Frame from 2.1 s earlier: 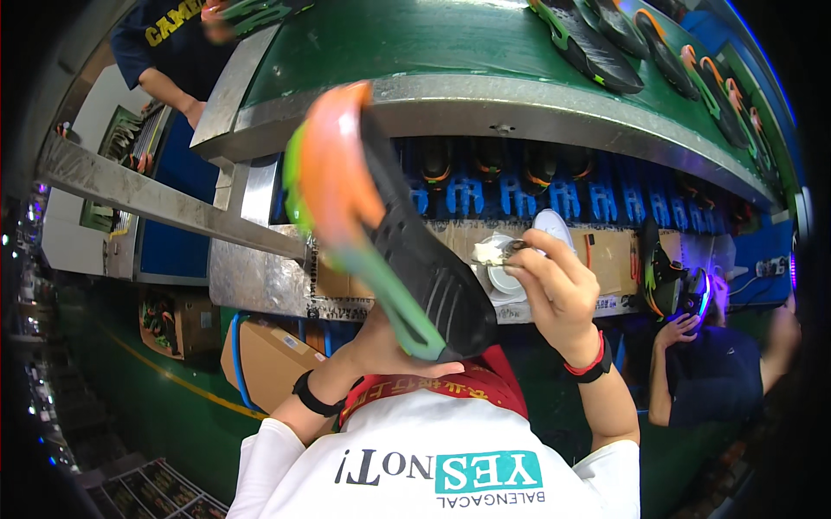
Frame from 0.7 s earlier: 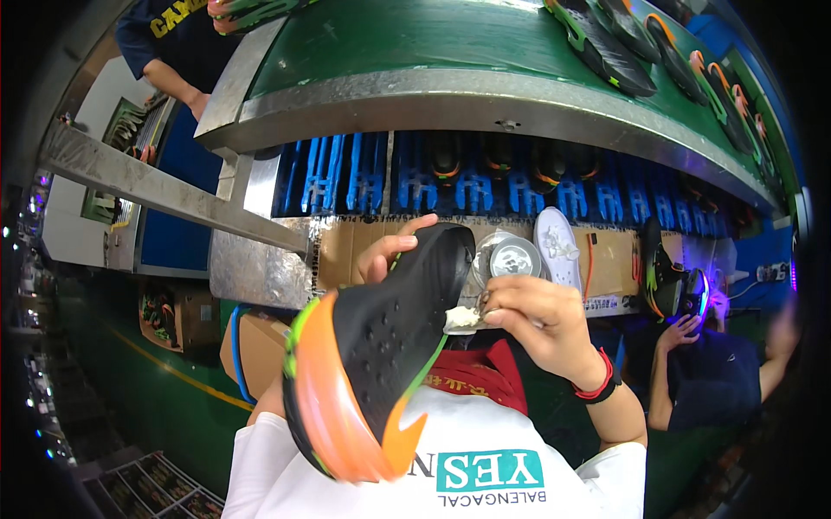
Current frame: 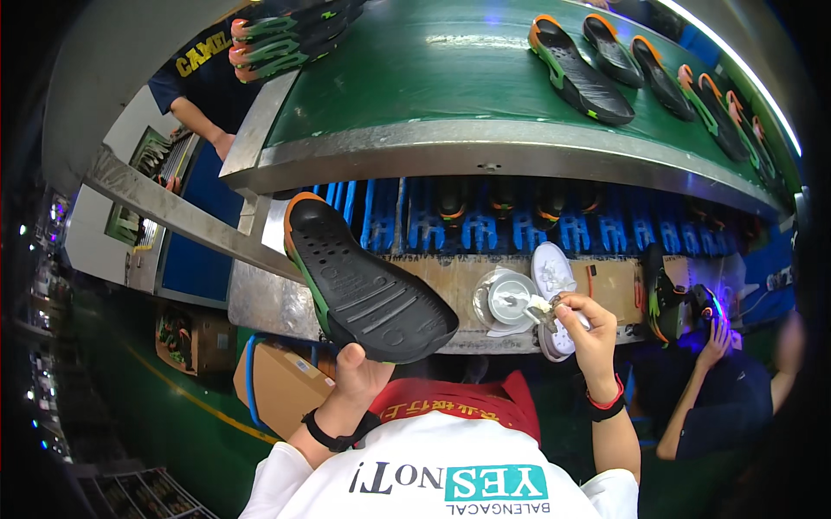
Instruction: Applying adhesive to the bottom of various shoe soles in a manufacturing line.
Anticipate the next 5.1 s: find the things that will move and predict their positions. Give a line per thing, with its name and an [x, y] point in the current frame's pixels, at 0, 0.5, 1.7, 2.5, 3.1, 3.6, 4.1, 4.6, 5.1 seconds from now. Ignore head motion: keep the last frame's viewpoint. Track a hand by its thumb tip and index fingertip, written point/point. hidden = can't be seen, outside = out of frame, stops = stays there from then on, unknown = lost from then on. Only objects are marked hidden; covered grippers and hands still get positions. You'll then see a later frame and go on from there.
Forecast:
metal clip with white adhesive swab: [544, 308] [588, 331] [600, 347] [574, 335] [566, 345] [540, 334] [502, 319] [484, 322] [499, 319]
black sole with orange-green trim: [364, 288] [535, 267] [675, 122] [680, 118] stops
black sole with orange-green trim: hidden hidden hidden hidden hidden hidden [275, 134] [262, 206] [340, 290]
left hand: [356, 348]/[381, 294] [485, 377]/[497, 249] [640, 112]/[639, 116] [541, 87]/[526, 78] [327, 18]/[327, 23] [293, 28]/[298, 33] [234, 130]/[262, 124] [268, 261]/[278, 244] [333, 330]/[337, 317]
right hand: [559, 311]/[559, 306] [601, 327]/[599, 323] [607, 347]/[605, 345] [581, 338]/[580, 336] [572, 343]/[572, 341] [550, 334]/[551, 334] [512, 317]/[512, 317] [494, 319]/[495, 319] [509, 316]/[510, 317]

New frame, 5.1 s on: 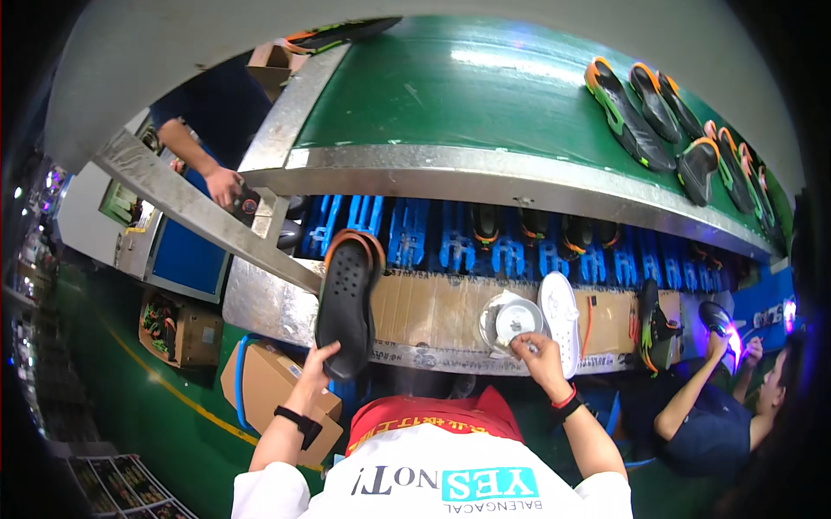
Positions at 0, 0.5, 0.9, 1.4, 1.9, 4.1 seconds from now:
metal clip with white adhesive swab: [505, 348] [511, 326] [511, 325] [502, 324] [472, 328] [468, 315]
black sole with orange-green trim: [345, 305] [334, 297] [331, 304] [345, 292] [348, 289] [349, 341]
left hand: [336, 346]/[339, 332] [319, 333]/[311, 320] [298, 325]/[340, 314] [421, 375]/[416, 344] [438, 388]/[438, 354] [349, 320]/[399, 280]
right hand: [515, 345]/[516, 346] [515, 329]/[518, 328] [514, 330]/[515, 328] [514, 330]/[515, 324] [487, 333]/[490, 324] [487, 322]/[489, 314]

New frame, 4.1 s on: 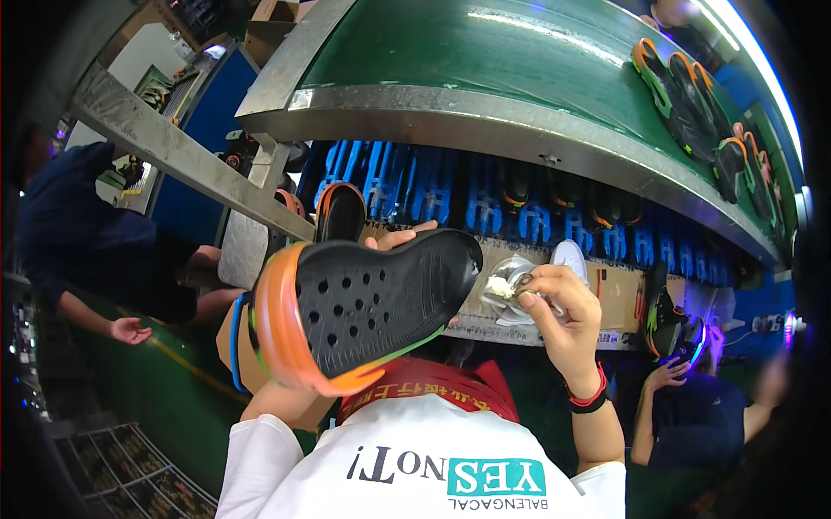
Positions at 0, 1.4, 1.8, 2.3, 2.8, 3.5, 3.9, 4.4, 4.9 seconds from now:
metal clip with white adhesive swab: [506, 287] [463, 302] [453, 315] [552, 278] [593, 325] [528, 301] [515, 291] [507, 287] [513, 291]
black sole with orange-green trim: [366, 309] [391, 364] [389, 350] [367, 222] [610, 178] [642, 81] stops
black sole with orange-green trim: [340, 215] [340, 215] [340, 215] [340, 215] [340, 215] [340, 215] [340, 215] [331, 237] [350, 248]
left hand: [377, 291]/[432, 243] [368, 279]/[416, 257] [370, 269]/[417, 251] [425, 324]/[416, 261] [614, 200]/[624, 163] [322, 278]/[299, 260] [311, 282]/[305, 283] [293, 263]/[291, 258] [308, 273]/[341, 257]
right hand: [526, 297]/[530, 288] [484, 303]/[487, 293] [476, 317]/[478, 305] [569, 287]/[569, 281] [604, 332]/[604, 328] [532, 307]/[538, 304] [521, 295]/[525, 295] stops

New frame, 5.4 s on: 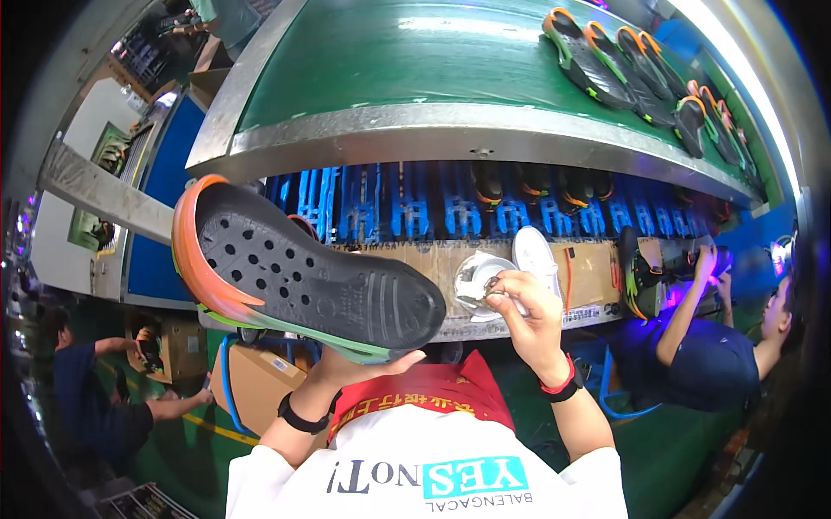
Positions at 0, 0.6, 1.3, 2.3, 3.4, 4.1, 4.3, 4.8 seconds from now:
metal clip with white adhesive swab: [478, 291] [451, 308] [450, 311] [459, 274] [411, 306] [444, 304] [556, 271] [540, 291]
black sole with orange-green trim: [309, 275] [299, 269] [319, 250] [311, 280] [347, 380] [378, 323] [459, 213] [543, 58]
left hand: [415, 356]/[406, 316] [425, 368]/[422, 331] [421, 381]/[401, 308] [408, 368]/[400, 295] [316, 313]/[349, 279] [360, 261]/[383, 238] [462, 341]/[432, 228] [517, 226]/[497, 175]
right hand: [492, 299]/[496, 290] [470, 311]/[472, 299] [470, 313]/[471, 300] [480, 282]/[485, 272] [430, 307]/[432, 298] [461, 304]/[462, 295] [572, 275]/[567, 269] [553, 291]/[547, 292]

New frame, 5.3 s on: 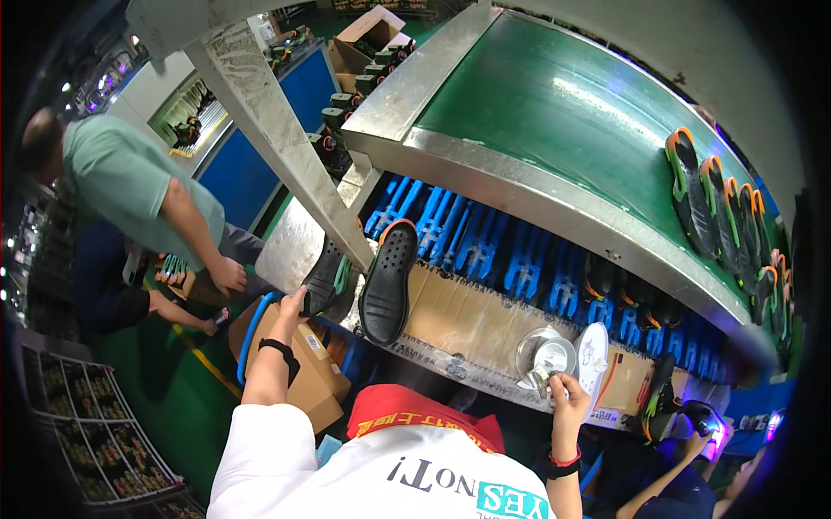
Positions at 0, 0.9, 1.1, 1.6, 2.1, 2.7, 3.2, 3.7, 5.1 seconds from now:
metal clip with white adhesive swab: [540, 381] [525, 384] [529, 381] [541, 359] [538, 358] [553, 355] [534, 346] [532, 356] [531, 327]
black sole with orange-green trim: [388, 283] [388, 283] [388, 283] [388, 283] [387, 280] [423, 293] [443, 289] [442, 289] [479, 276]
black sole with orange-green trim: [327, 275] [471, 320] [504, 318] [516, 282] stops
left hand: [304, 286]/[294, 291] [426, 358]/[431, 350] [464, 355]/[459, 351] [349, 310]/[328, 286] [350, 284]/[391, 288] [472, 381]/[477, 353] [496, 399]/[504, 363] [495, 398]/[505, 362] [487, 408]/[497, 321]
right hand: [553, 380]/[550, 379] [535, 385]/[534, 385] [538, 384]/[537, 383] [544, 364]/[549, 363] [542, 365]/[544, 365] [559, 363]/[563, 360] [544, 355]/[551, 347] [544, 364]/[548, 354] [542, 341]/[553, 331]

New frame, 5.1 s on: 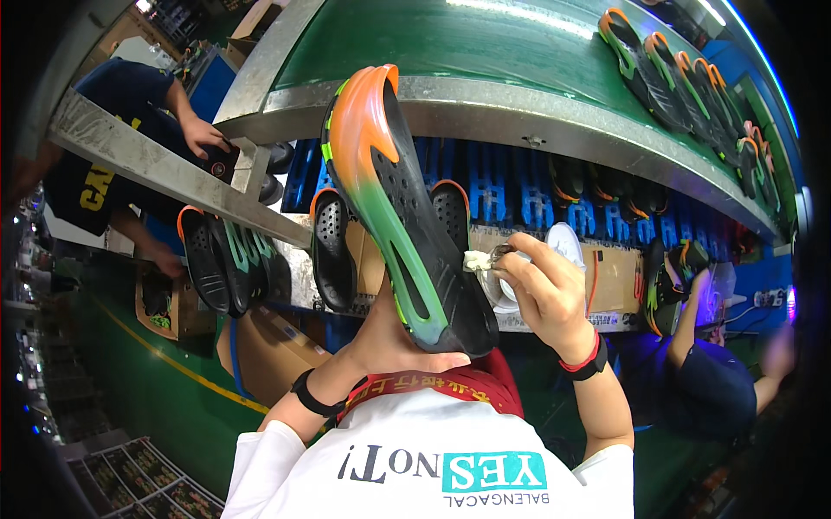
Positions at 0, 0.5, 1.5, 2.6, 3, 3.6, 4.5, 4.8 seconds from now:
metal clip with white adhesive swab: [483, 261] [464, 314] [471, 310] [509, 284] [509, 279] [512, 277] [475, 282] [470, 291]
black sole with orange-green trim: [405, 221] [355, 351] [404, 308] [592, 48] stops
black sole with orange-green trim: [451, 214] [451, 214] [451, 214] [451, 214] [443, 238] [406, 235] [398, 316] [397, 308]
left hand: [460, 368]/[443, 265] [344, 268]/[405, 251] [400, 246]/[432, 228] [419, 295]/[405, 282] [405, 269]/[411, 273] [438, 318]/[447, 278] [422, 261]/[410, 231] [441, 268]/[403, 238]
right hand: [503, 273]/[510, 260] [487, 313]/[488, 305] [497, 309]/[498, 301] [517, 289]/[520, 286] [513, 283]/[514, 281] [518, 282]/[521, 280] [491, 285]/[493, 277] [488, 291]/[488, 283]

